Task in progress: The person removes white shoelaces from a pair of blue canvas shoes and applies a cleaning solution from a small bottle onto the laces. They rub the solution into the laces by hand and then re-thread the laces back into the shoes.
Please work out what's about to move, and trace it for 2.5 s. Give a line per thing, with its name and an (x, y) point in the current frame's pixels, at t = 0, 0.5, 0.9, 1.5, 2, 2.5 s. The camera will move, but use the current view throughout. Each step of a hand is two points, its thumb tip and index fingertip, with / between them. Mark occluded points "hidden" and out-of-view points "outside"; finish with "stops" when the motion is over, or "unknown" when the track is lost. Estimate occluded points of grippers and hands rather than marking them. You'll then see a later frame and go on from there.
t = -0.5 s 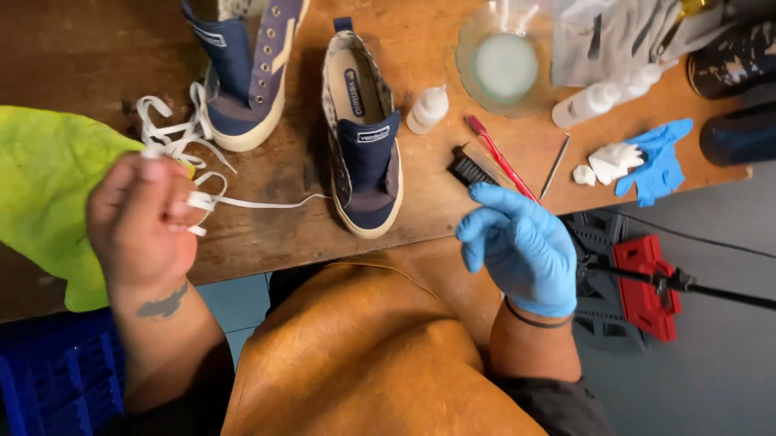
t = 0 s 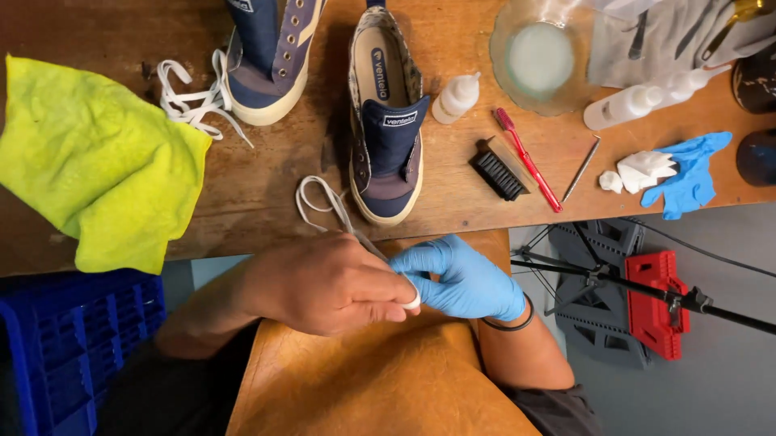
white shoelace: (352, 230) (286, 239) (310, 222) (343, 218) (347, 214) (352, 217)
blue canvas shoe: (386, 119) (386, 119) (386, 119) (385, 134) (391, 152) (403, 165)
left hand: (407, 307)/(399, 305) outside/(95, 266) (106, 193)/(170, 212) (381, 127)/(393, 87) (369, 134)/(386, 115) (426, 125)/(399, 131)
right hand: (398, 280)/(382, 264) (513, 215)/(504, 208) (673, 290)/(671, 272) (400, 171)/(424, 127) (424, 200)/(431, 166) (425, 208)/(436, 172)

